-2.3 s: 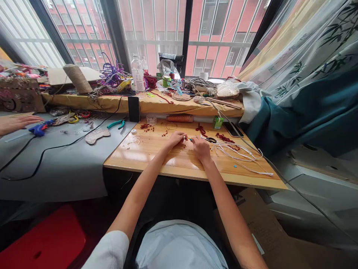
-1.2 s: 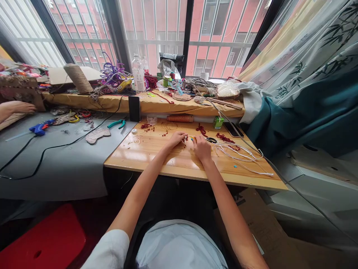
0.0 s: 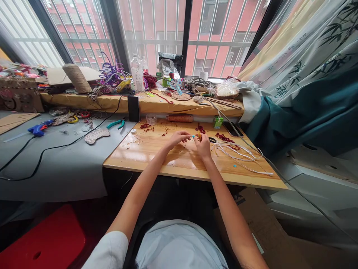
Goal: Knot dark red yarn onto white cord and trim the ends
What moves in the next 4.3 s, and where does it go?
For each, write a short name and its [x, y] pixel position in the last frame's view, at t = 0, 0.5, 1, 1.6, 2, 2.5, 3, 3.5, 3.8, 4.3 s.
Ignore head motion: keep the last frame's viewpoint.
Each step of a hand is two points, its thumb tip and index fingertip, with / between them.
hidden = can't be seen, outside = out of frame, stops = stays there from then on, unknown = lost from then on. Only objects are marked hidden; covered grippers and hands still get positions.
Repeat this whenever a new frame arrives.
yellow pointed craft tool: [199, 137] [198, 140] [197, 139] [198, 139] [196, 139] [196, 140] [196, 140] [194, 139] [190, 139] [191, 140]
left hand: [191, 136]/[191, 138] [188, 133]/[188, 134] [186, 134]/[187, 134] [185, 135]/[187, 135] [186, 135]/[188, 137] [188, 136]/[189, 134] [189, 134]/[188, 136] [189, 133]/[184, 138] stops
right hand: [196, 136]/[195, 136] [196, 137]/[194, 136] [195, 138]/[193, 137] [195, 138]/[193, 137] [194, 139]/[192, 139] [194, 138]/[193, 141] [194, 137]/[193, 139] [194, 138]/[193, 139] [192, 139]/[192, 142] [194, 139]/[193, 143]

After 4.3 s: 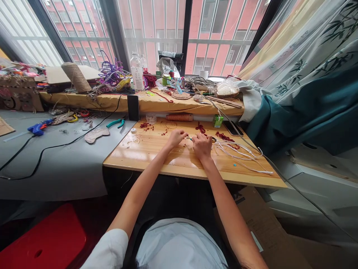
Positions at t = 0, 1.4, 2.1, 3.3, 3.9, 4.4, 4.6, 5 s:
yellow pointed craft tool: [191, 139] [204, 135] [204, 134] [201, 137] [202, 142] stops
small dark red yarn knot piece: [187, 137] [189, 133] [196, 135] stops
left hand: [188, 133]/[186, 139] [189, 133]/[187, 134] [196, 136]/[196, 136] [194, 136]/[194, 136] [198, 137]/[195, 136] [194, 136]/[195, 137] [194, 136]/[195, 137] [194, 134]/[194, 135]
right hand: [194, 138]/[193, 142] [199, 133]/[199, 135] [196, 135]/[198, 135] [196, 135]/[197, 139] stops

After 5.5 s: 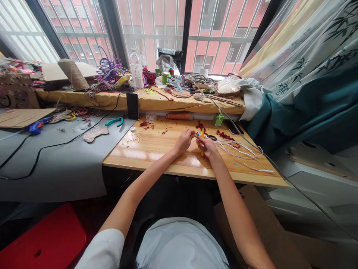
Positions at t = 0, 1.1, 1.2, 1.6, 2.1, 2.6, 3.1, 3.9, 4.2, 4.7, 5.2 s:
small dark red yarn knot piece: [196, 134] [193, 133] [193, 133] [194, 131] [190, 128] [194, 133] stops
left hand: [195, 135]/[195, 135] [194, 130]/[194, 133] [193, 130]/[194, 132] [192, 130]/[193, 132] [188, 127]/[189, 129] [194, 132]/[194, 133] [193, 133]/[194, 134] [194, 133]/[193, 134] [191, 132]/[192, 133] [193, 129]/[194, 133] [194, 130]/[194, 133]

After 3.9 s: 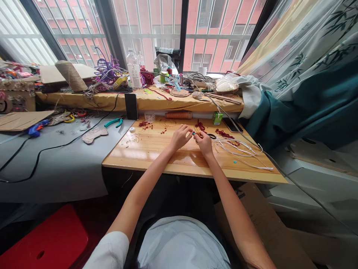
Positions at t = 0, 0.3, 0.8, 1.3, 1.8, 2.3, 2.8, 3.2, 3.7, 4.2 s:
yellow pointed craft tool: [199, 134] [200, 135] [198, 135] [198, 135] [206, 134] [215, 133] [212, 137] [207, 136] stops
small dark red yarn knot piece: [192, 132] [191, 132] [191, 132] [192, 132] [190, 141] stops
left hand: [193, 132]/[192, 133] [190, 131]/[191, 132] [192, 128]/[193, 132] [193, 129]/[193, 132] [192, 135]/[192, 138] [192, 144]/[194, 143] [190, 143]/[192, 144] stops
right hand: [195, 135]/[196, 138] [196, 134]/[196, 137] [194, 134]/[194, 138] [194, 134]/[192, 134] [202, 131]/[201, 124] [208, 126]/[204, 129] [200, 132]/[198, 137] [197, 134]/[195, 141] stops

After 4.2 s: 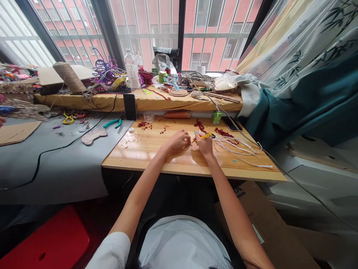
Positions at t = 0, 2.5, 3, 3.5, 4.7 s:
yellow pointed craft tool: [206, 136] hidden hidden [229, 174] [202, 150]
small dark red yarn knot piece: [190, 142] [188, 136] [189, 137] [188, 132] [189, 135]
left hand: [189, 142]/[190, 145] [192, 132]/[192, 135] [193, 135]/[193, 134] [190, 131]/[190, 130] [190, 133]/[191, 135]

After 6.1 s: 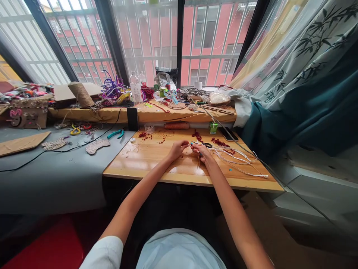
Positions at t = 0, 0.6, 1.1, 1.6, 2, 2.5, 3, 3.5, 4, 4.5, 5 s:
yellow pointed craft tool: [199, 159] [199, 160] [199, 160] [199, 154] [186, 162] [157, 157] [156, 158] [156, 158] [157, 157] hidden hidden
short white cord: [256, 175] [256, 175] [256, 175] [256, 175] [256, 175] [256, 175] [241, 153] [232, 134] [219, 84] [173, 114] [179, 135]
small dark red yarn knot piece: [189, 145] [189, 144] [176, 132] [151, 128] hidden hidden hidden hidden hidden hidden hidden
left hand: [189, 146]/[190, 145] [188, 144]/[190, 144] [173, 132]/[174, 132] [156, 128]/[156, 128] [180, 168]/[178, 170] [152, 162]/[150, 161] [149, 163]/[148, 160] [152, 165]/[149, 160] [152, 165]/[149, 160] [184, 118]/[186, 122] [182, 132]/[184, 133]
right hand: [192, 141]/[188, 143] [192, 141]/[188, 143] [193, 142]/[190, 144] [201, 137]/[195, 142] [197, 148]/[192, 146] [234, 163]/[232, 164] [248, 159]/[246, 157] [242, 131]/[242, 131] [226, 92]/[234, 96] [182, 117]/[186, 124] [180, 140]/[179, 142]

